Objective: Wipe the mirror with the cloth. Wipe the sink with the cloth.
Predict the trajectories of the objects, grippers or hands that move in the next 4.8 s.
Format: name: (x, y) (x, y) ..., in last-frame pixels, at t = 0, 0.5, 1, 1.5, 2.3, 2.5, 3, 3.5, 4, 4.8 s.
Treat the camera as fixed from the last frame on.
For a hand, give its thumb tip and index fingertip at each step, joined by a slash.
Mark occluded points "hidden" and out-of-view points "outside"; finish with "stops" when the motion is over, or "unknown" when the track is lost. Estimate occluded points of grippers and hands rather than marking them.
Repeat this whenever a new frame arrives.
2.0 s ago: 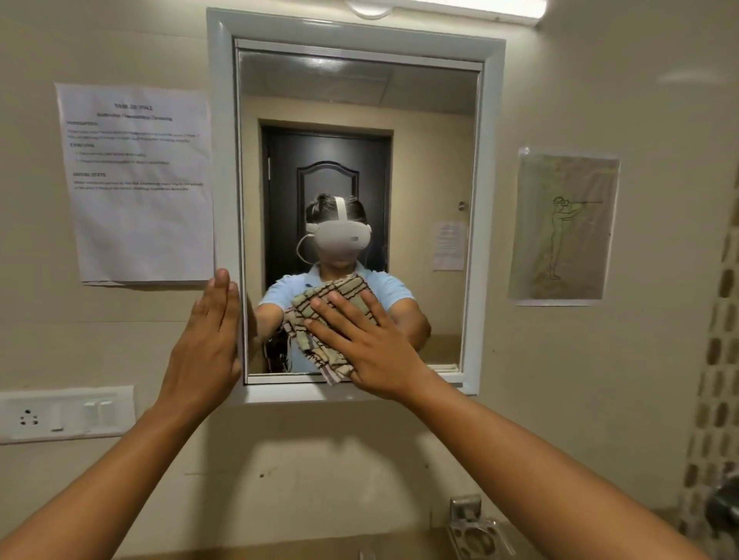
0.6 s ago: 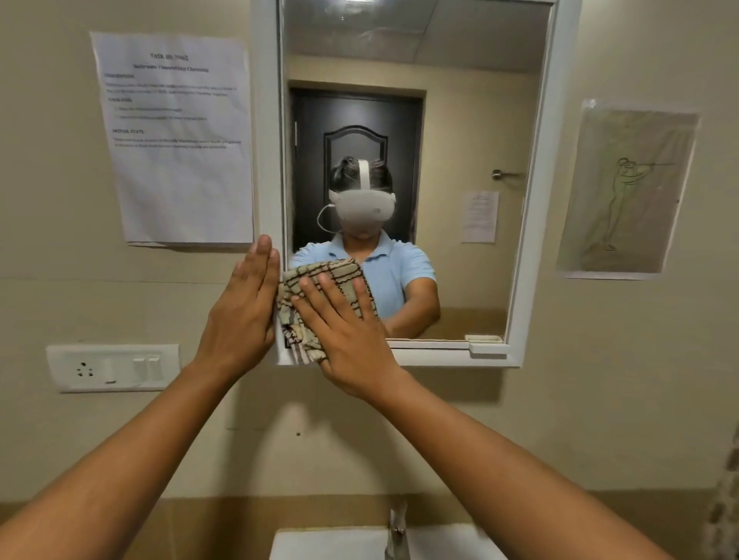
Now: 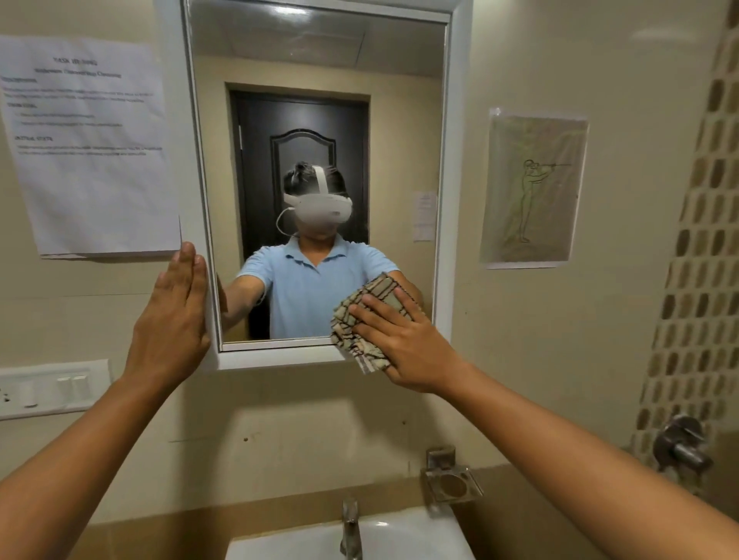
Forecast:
beige plaid cloth: (367, 320) (405, 322) (291, 343) (278, 375) (428, 375) (416, 370) (285, 403) (282, 488) outside (422, 540)
left hand: (201, 323)/(195, 256) (204, 320)/(196, 255) (200, 320)/(196, 257) (196, 328)/(195, 266) (203, 331)/(197, 269) (202, 327)/(197, 270) (225, 352)/(212, 303) (275, 455)/(296, 455) outside/(302, 550) (358, 555)/(353, 552)
right hand: (374, 353)/(355, 321) (405, 345)/(402, 317) (280, 379)/(284, 350) (284, 415)/(273, 387) (448, 403)/(428, 359) (425, 397)/(443, 347) (294, 386)/(294, 381) (278, 467)/(274, 456) outside (420, 521)/(417, 516)

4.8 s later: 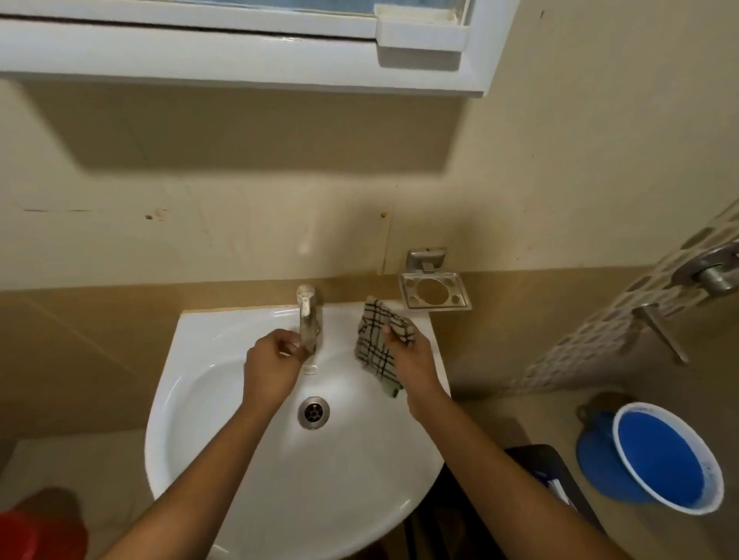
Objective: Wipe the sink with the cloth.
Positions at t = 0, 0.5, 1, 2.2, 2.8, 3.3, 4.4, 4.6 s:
beige plaid cloth: (382, 344) (348, 326) (381, 326) (416, 374) (425, 422) (303, 534) (204, 480) (176, 456)
left hand: (309, 348)/(303, 345) (305, 348)/(306, 346) (312, 341)/(301, 344) (312, 340)/(300, 344) (313, 340)/(297, 345) (291, 476)/(288, 471) (129, 474)/(146, 445) (119, 460)/(148, 444)
right hand: (384, 327)/(382, 320) (340, 359)/(331, 318) (377, 355)/(370, 322) (412, 417)/(401, 390) (403, 458)/(407, 431) outside/(288, 519) (160, 513)/(188, 453) (129, 500)/(164, 428)

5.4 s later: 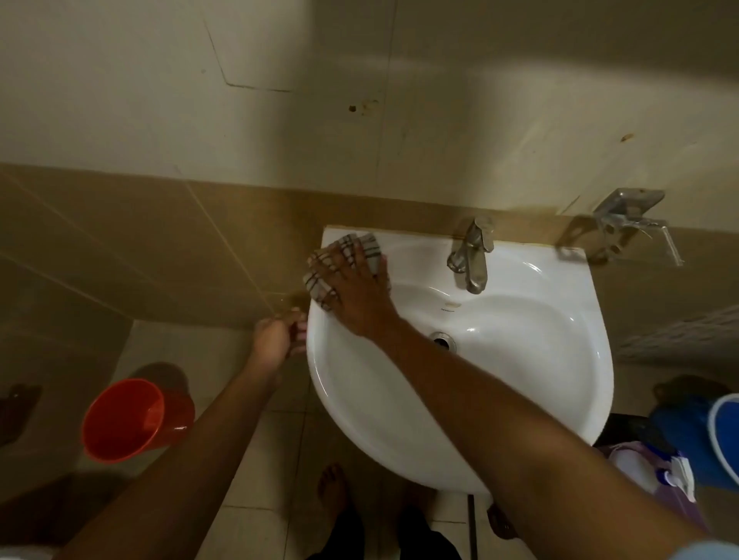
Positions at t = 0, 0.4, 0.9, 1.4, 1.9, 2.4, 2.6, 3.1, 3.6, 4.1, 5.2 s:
beige plaid cloth: (344, 268) (407, 258) (365, 258) (493, 285) (499, 275) (584, 313) (574, 293) (503, 281) (510, 331) (456, 421) (491, 345)
left hand: (300, 316)/(311, 320) (313, 319)/(314, 321) (311, 318)/(311, 321) (318, 319)/(316, 308) (374, 318)/(359, 282) (368, 317)/(357, 283) (371, 316)/(359, 281) (365, 359)/(340, 326) (329, 379)/(325, 334) (339, 372)/(329, 337) (318, 377)/(323, 333)
right hand: (322, 291)/(318, 258) (378, 266)/(393, 237) (346, 282)/(346, 249) (494, 325)/(478, 287) (466, 304)/(475, 263) (568, 337)/(571, 295) (559, 316)/(558, 270) (493, 309)/(479, 271) (515, 357)/(492, 326) (425, 426)/(423, 409) (499, 364)/(467, 354)

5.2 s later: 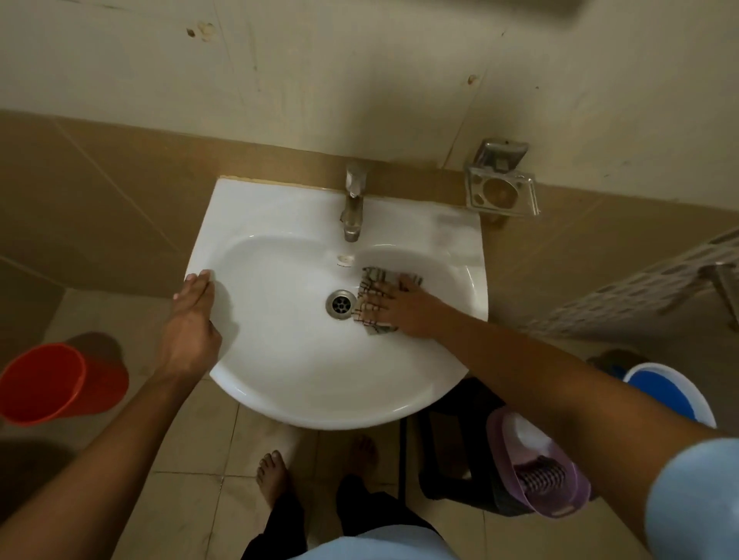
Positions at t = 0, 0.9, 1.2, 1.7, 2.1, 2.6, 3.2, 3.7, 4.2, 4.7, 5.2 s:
beige plaid cloth: (385, 300) (281, 310) (305, 288) (251, 317) (381, 327) (317, 262) (430, 265) (385, 372) (354, 314) (323, 330) (315, 333)
left hand: (195, 324)/(204, 281) (199, 325)/(206, 279) (201, 320)/(206, 275) (204, 320)/(205, 276) (199, 325)/(204, 278) (198, 324)/(203, 279) (197, 328)/(204, 281) (197, 331)/(205, 285) (304, 294)/(311, 314) (332, 330)/(334, 312) (312, 334)/(315, 312)
right hand: (390, 317)/(363, 309) (266, 333)/(262, 299) (283, 283)/(311, 266) (240, 342)/(237, 310) (394, 341)/(370, 340) (339, 268)/(343, 273) (462, 304)/(447, 295) (369, 381)/(382, 385) (354, 313)/(342, 292) (344, 323)/(358, 290) (325, 326)/(330, 313)

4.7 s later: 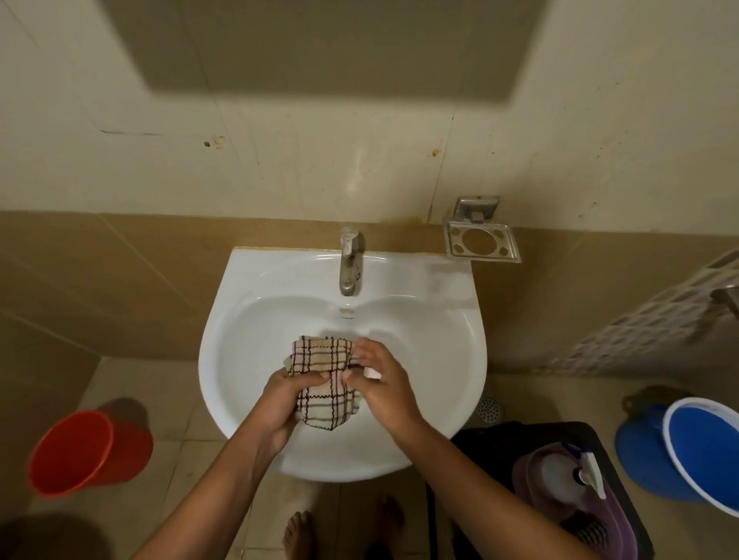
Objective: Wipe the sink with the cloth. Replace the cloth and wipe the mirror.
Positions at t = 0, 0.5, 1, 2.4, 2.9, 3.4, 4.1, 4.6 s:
beige plaid cloth: (323, 381) (320, 381) (399, 395) (579, 496) (574, 512) (543, 510) (556, 503) (592, 533)
purple checked cloth: (587, 530) (587, 530) (587, 530) (587, 530) (587, 530) (589, 531) outside outside
left hand: (331, 380)/(334, 363) (309, 385)/(314, 364) (369, 452)/(387, 382) (618, 490)/(610, 492) (590, 513)/(597, 501) (557, 510)/(571, 501) (571, 504)/(578, 491) (596, 533)/(601, 524)
right hand: (342, 372)/(354, 340) (321, 376)/(327, 364) (395, 381)/(397, 376) (614, 511)/(614, 492) (635, 550)/(626, 558) (583, 519)/(593, 528) outside outside

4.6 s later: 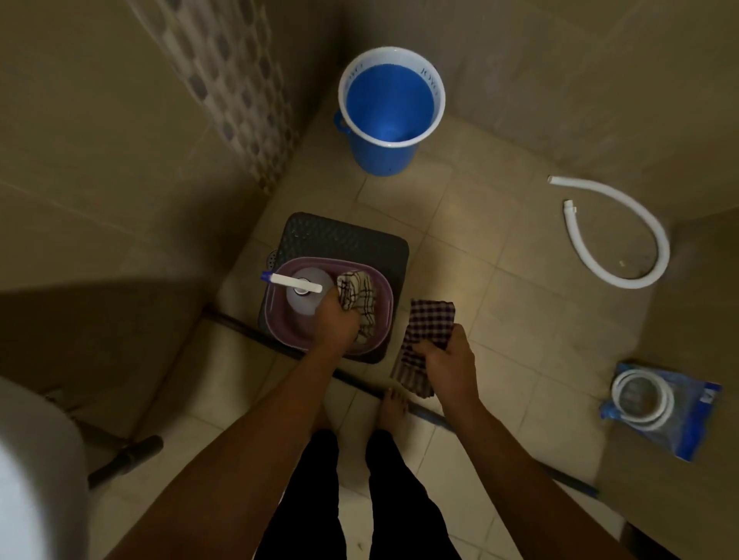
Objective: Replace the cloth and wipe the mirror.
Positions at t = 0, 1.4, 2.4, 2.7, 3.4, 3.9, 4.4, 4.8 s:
beige plaid cloth: (358, 301) hidden (332, 362) (332, 362) hidden hidden hidden hidden
purple checked cloth: (424, 342) (381, 331) outside outside hidden hidden hidden hidden
left hand: (350, 310)/(351, 293) (372, 300)/(377, 301) outside unknown
right hand: (418, 341)/(430, 330) (375, 336)/(386, 312) outside unknown

